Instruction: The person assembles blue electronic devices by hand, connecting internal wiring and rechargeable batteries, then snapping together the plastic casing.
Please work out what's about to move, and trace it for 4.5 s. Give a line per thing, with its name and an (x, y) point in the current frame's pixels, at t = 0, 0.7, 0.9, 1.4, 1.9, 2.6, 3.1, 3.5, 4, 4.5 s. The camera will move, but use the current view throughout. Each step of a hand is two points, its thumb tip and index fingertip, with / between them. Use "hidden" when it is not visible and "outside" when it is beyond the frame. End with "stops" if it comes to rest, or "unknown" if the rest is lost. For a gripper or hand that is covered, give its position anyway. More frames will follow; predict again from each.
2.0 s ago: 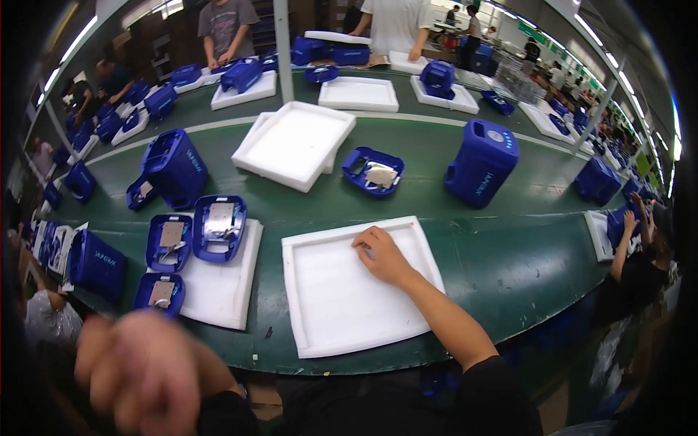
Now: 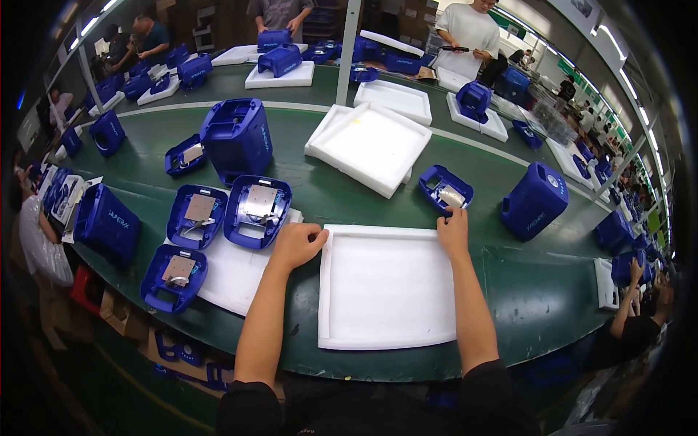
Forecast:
blue top cover with circuit board: (445, 190) (454, 195) (457, 197) (458, 192) (484, 183) (376, 240) (299, 263) (340, 280) (321, 274) (327, 275)
left hand: (327, 231)/(317, 240) (322, 219)/(315, 233) (361, 281)/(350, 294) outside/(340, 381) (391, 401)/(373, 378) (338, 235)/(342, 211) (334, 227)/(333, 239) (348, 241)/(344, 245) (333, 233)/(329, 234) (336, 234)/(330, 240)
right hand: (443, 217)/(450, 208) (445, 219)/(449, 215) (450, 222)/(453, 219) (455, 217)/(458, 214) (468, 207)/(470, 205) (426, 240)/(421, 236) (395, 225)/(390, 234) (398, 227)/(392, 234) (387, 221)/(383, 228) (383, 218)/(380, 225)

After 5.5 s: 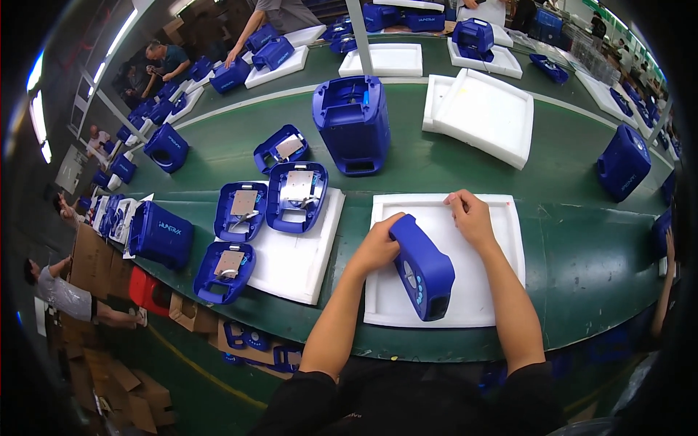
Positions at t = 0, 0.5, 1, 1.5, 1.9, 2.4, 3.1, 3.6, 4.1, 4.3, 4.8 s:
blue top cover with circuit board: (422, 268) (404, 264) (389, 259) (360, 248) (360, 246) (359, 246) (356, 247) (355, 249) (406, 237) (412, 229) (427, 236)
left hand: (412, 232)/(411, 228) (403, 224)/(403, 227) (395, 217)/(395, 222) (383, 205)/(382, 211) (381, 204)/(382, 209) (377, 204)/(378, 209) (377, 205)/(378, 211) (377, 209)/(378, 213) (387, 202)/(389, 197) (393, 206)/(388, 195) (403, 215)/(399, 203)
right hand: (452, 194)/(448, 205) (450, 195)/(447, 205) (450, 196)/(446, 206) (449, 195)/(445, 206) (449, 195)/(444, 206) (446, 195)/(442, 205) (446, 195)/(442, 206) (445, 195)/(441, 206) (462, 189)/(458, 195) (457, 185)/(452, 192) (461, 191)/(458, 192)

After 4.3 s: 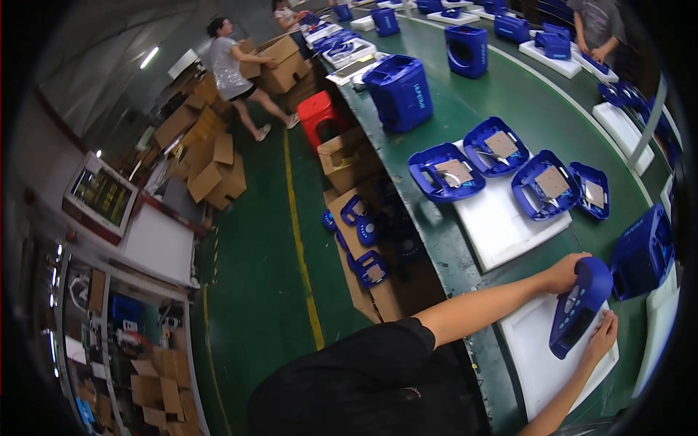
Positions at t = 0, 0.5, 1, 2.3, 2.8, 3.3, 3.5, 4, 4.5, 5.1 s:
blue top cover with circuit board: (580, 306) (582, 322) (575, 332) (569, 320) (563, 312) (556, 282) (558, 282) (559, 306) (570, 306) (553, 266)
blue open-top speaker body: (641, 253) (641, 253) (641, 253) (641, 253) (641, 253) (641, 253) (641, 253) (659, 312) (657, 318) (603, 350)
left hand: (590, 279)/(594, 268) (588, 292)/(594, 282) (579, 295)/(588, 285) (581, 285)/(586, 282) (579, 282)/(584, 276) (584, 259)/(577, 261) (585, 260)/(578, 261) (579, 277)/(579, 271) (582, 274)/(585, 269) (582, 249)/(580, 256)

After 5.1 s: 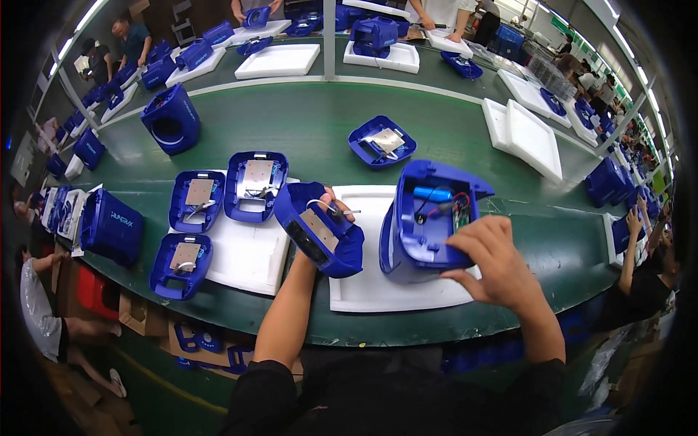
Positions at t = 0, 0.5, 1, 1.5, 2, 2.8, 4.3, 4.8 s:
blue top cover with circuit board: (318, 230) (321, 233) (322, 243) (328, 228) (222, 270) (237, 259) stops
blue top cover with circuit board: (382, 142) (382, 142) (391, 144) (401, 146) (414, 145) (496, 119) (324, 347) (313, 365)
left hand: (326, 191)/(331, 196) (327, 193)/(330, 198) (329, 197)/(333, 201) (299, 204)/(295, 201) (190, 274)/(179, 269) (235, 309)/(238, 285) (334, 378)/(354, 361) (299, 373)/(286, 345)
right hand: (449, 273)/(456, 239) (482, 174)/(479, 163) (408, 171)/(403, 161) (423, 168)/(423, 164) (432, 168)/(431, 161) (514, 162)/(519, 154) (361, 358)/(351, 341) (423, 340)/(412, 330)

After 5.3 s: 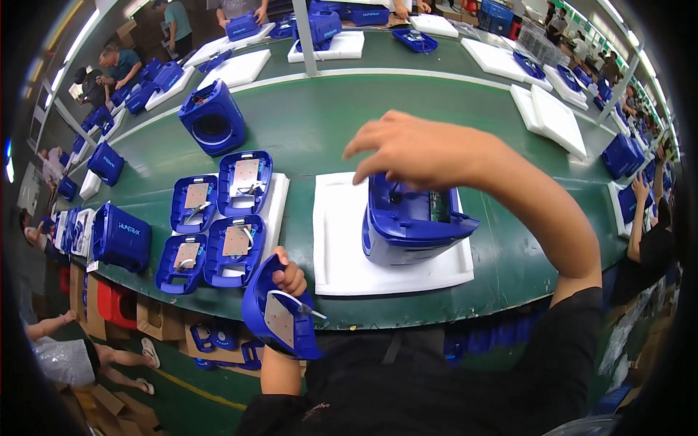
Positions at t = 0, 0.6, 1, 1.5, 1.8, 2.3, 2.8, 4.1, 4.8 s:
blue top cover with circuit board: (280, 310) (281, 308) (288, 313) (355, 350) (344, 349) (368, 316) (398, 286) (430, 281) (425, 281)
blue open-top speaker body: (414, 213) (393, 193) (402, 212) stops
left hand: (279, 275)/(282, 264) (286, 269)/(294, 259) (289, 276)/(291, 265) (340, 338)/(339, 322) (326, 343)/(328, 325) (330, 301)/(337, 274) (352, 298)/(353, 262) (389, 285)/(370, 266) (388, 273)/(364, 268)
right hand: (394, 172)/(364, 173) (435, 173)/(420, 147) (468, 195)/(467, 184) (362, 306)/(342, 315) (359, 302)/(345, 302) (420, 313)/(429, 295) (456, 250)/(454, 248) (402, 205)/(407, 213) (394, 210)/(400, 218)

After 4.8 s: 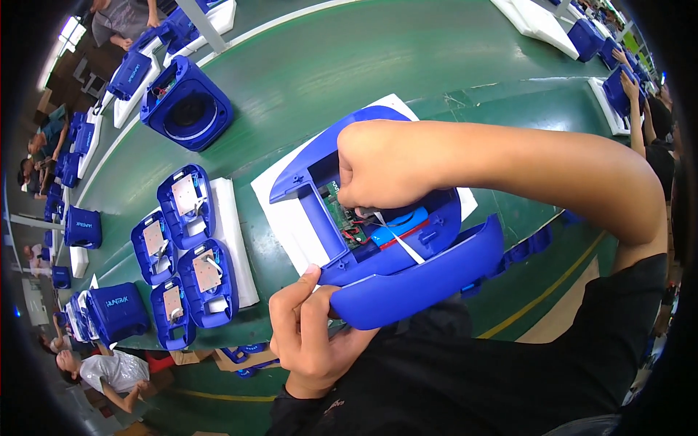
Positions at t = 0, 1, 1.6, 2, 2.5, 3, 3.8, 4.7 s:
blue top cover with circuit board: (418, 281) (418, 267) stops
left hand: (368, 284)/(333, 294) (360, 284)/(325, 277) (366, 282)/(326, 273) (373, 283)/(331, 282) stops
right hand: (351, 195)/(363, 198) (366, 191)/(375, 187) (371, 194)/(379, 190) (373, 197)/(377, 189) (372, 195)/(378, 190) (367, 195)/(379, 191) (360, 190)/(376, 197) (360, 193)/(377, 196)

